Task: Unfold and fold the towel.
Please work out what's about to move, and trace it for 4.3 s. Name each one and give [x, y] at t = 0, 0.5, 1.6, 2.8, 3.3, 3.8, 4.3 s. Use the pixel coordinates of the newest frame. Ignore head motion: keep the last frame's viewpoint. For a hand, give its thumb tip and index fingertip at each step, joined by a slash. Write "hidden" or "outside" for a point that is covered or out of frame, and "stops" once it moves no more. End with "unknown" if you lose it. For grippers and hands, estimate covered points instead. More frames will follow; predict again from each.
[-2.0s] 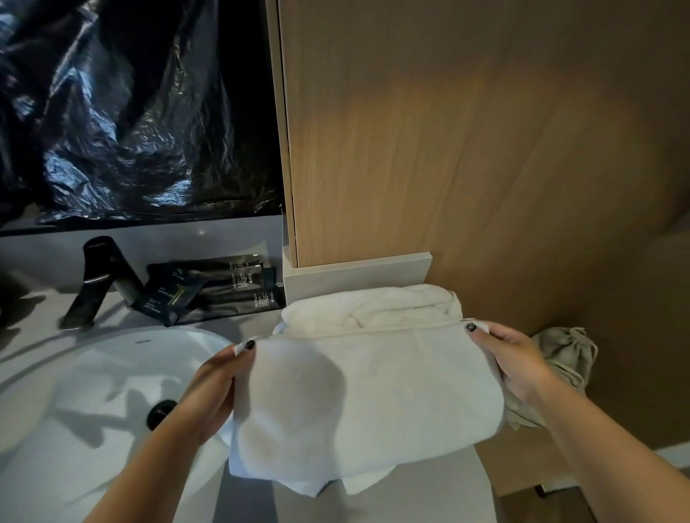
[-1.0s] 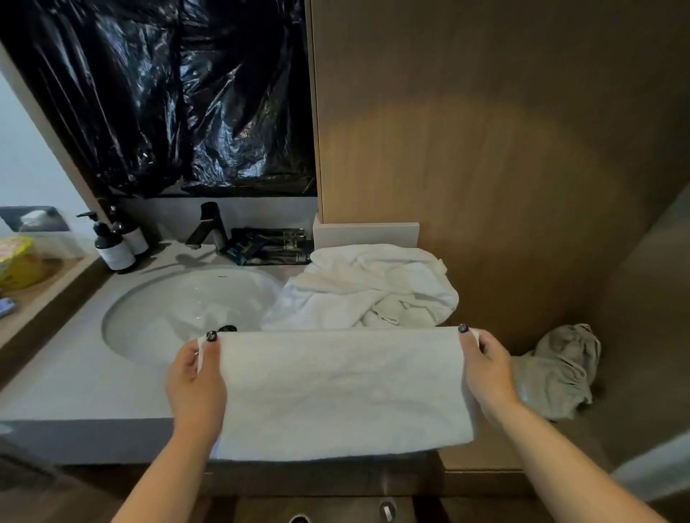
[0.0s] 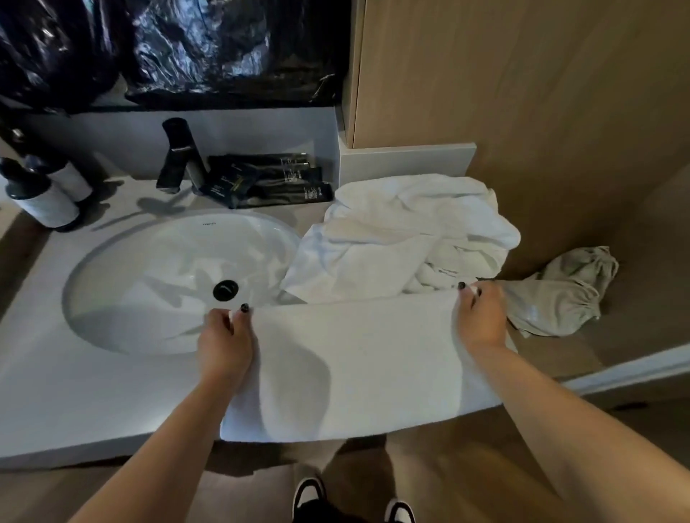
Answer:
white hand towel: [360, 367] [356, 368] [359, 370] [352, 375] [355, 378] [351, 388] [350, 393]
left hand: [237, 306]/[236, 326] [322, 353]/[319, 317] [316, 365]/[297, 323] [254, 444]/[248, 438] [267, 436]/[265, 425] [239, 432]/[238, 439] [229, 437]/[230, 436]
right hand: [470, 290]/[464, 297] [363, 355]/[354, 327] [393, 358]/[397, 315] [358, 395]/[346, 372] [317, 436]/[310, 443] [408, 412]/[417, 409] [483, 412]/[488, 416]

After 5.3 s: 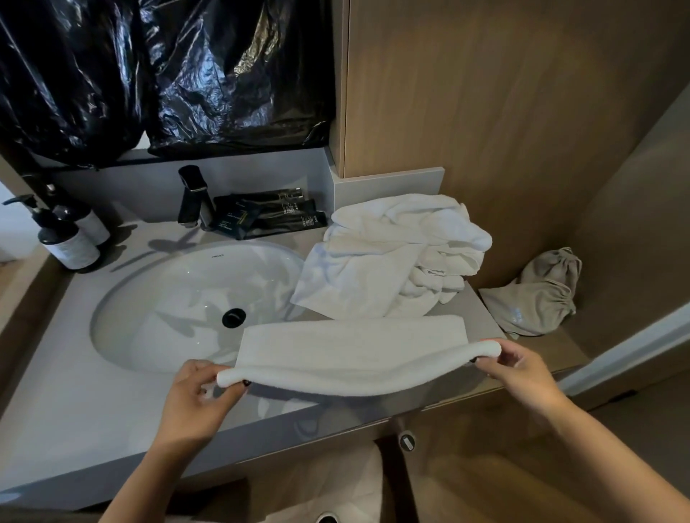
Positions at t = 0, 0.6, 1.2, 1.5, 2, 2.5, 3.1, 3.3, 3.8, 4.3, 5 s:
white hand towel: [356, 356] [359, 349] [361, 348] [360, 344] [356, 343] [355, 344] [358, 344] [359, 342] [363, 342] [367, 342] [372, 345]
left hand: [245, 389]/[243, 377] [245, 336]/[240, 359] [250, 334]/[247, 353] [253, 326]/[246, 349] [340, 338]/[332, 319] [335, 340]/[328, 323] [318, 338]/[297, 315] [303, 325]/[295, 314] [312, 324]/[297, 304] [367, 335]/[349, 305] [364, 337]/[350, 321]
right hand: [474, 361]/[472, 344] [465, 337]/[461, 341] [456, 327]/[463, 340] [456, 322]/[463, 335] [448, 316]/[459, 318] [358, 335]/[352, 314] [411, 328]/[414, 301] [412, 325]/[421, 294] [413, 317]/[431, 288] [396, 328]/[403, 301] [447, 324]/[462, 321]

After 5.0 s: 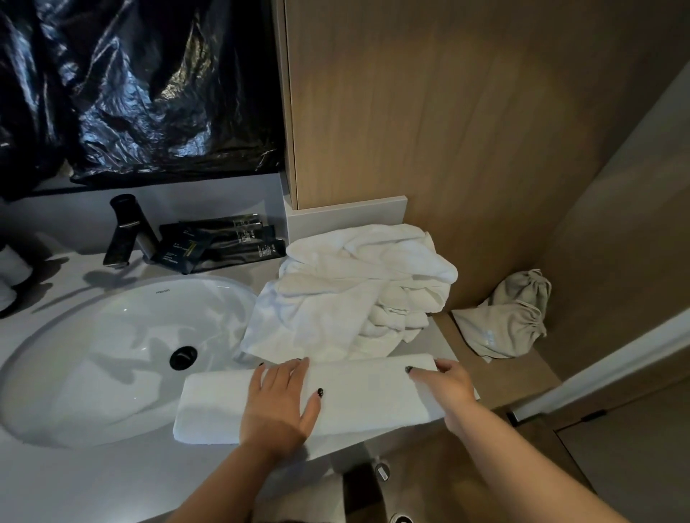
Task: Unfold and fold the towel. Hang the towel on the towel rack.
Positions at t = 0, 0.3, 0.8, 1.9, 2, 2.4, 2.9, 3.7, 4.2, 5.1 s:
left hand: [315, 394]/[303, 370] [318, 379]/[308, 356] [369, 321]/[370, 305] outside unknown
right hand: [408, 372]/[425, 365] [407, 368]/[413, 352] [406, 283]/[399, 236] outside outside unknown

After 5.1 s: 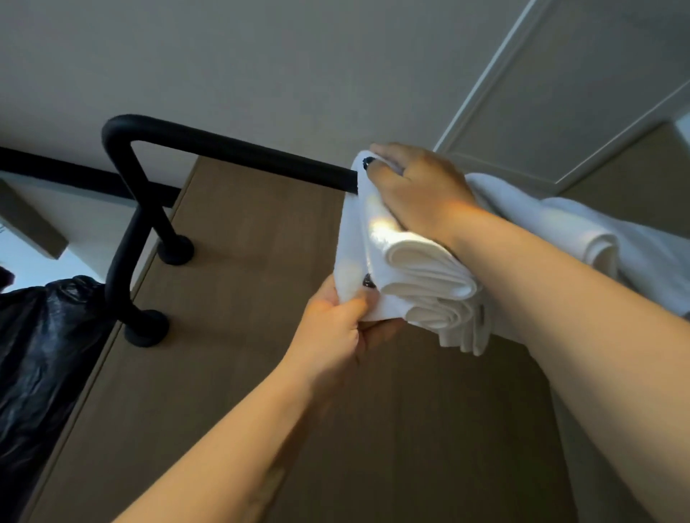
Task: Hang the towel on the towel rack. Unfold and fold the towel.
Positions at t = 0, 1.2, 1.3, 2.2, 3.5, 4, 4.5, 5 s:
white hand towel: [394, 248] [402, 234] [404, 235] [423, 225] hidden hidden hidden hidden
left hand: [374, 291]/[385, 264] [383, 267]/[372, 276] [385, 267]/[371, 278] [377, 265]/[357, 315] unknown
right hand: [372, 158]/[368, 157] [419, 251]/[421, 270] [422, 256]/[424, 277] [481, 326]/[458, 358] unknown

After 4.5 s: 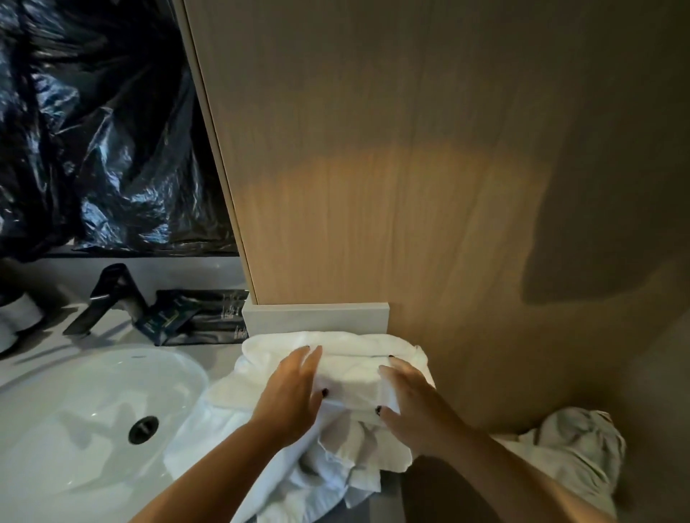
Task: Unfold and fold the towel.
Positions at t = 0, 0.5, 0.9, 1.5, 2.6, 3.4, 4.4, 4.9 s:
white hand towel: [313, 404] [315, 399] [313, 415] outside hidden hidden hidden outside
left hand: [328, 385]/[318, 343] [322, 362]/[312, 350] [309, 350]/[303, 354] [139, 434]/[156, 398] unknown
right hand: [377, 401]/[377, 359] [387, 414]/[382, 370] [379, 429]/[388, 363] [274, 443]/[245, 409] unknown

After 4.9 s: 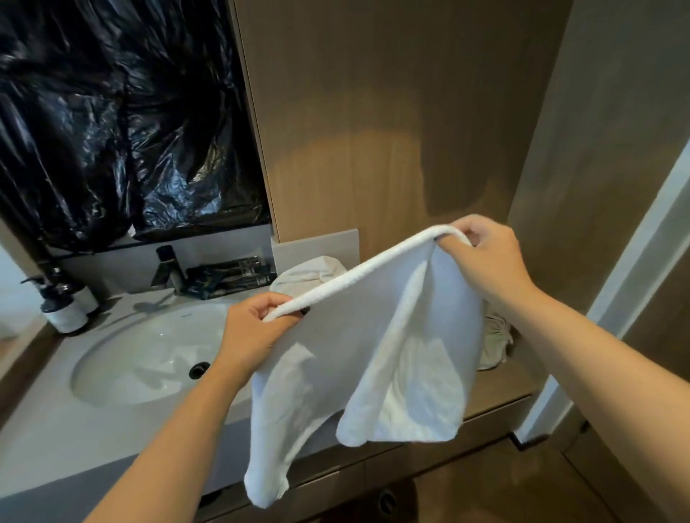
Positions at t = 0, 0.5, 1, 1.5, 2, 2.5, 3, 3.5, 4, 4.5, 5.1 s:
white hand towel: [361, 345] [371, 384] [339, 357] [337, 402] [311, 413] [365, 394] [358, 410] [348, 380] [358, 414] [354, 405] [354, 407]
left hand: [301, 314]/[301, 305] [342, 302]/[345, 294] [305, 357]/[284, 368] [319, 337]/[291, 340] [281, 359]/[263, 377] [305, 325]/[305, 313] [347, 321]/[348, 333] [274, 316]/[273, 317] [321, 327]/[320, 317] [326, 316]/[325, 312] [328, 315]/[341, 307]
right hand: [442, 234]/[440, 238] [352, 328]/[349, 285] [366, 262]/[362, 264] [334, 368]/[310, 319] [331, 329]/[333, 339] [373, 314]/[366, 300] [371, 320]/[375, 319] [413, 313]/[404, 310] [379, 350]/[365, 343] [359, 324]/[359, 329] [338, 326]/[340, 329]

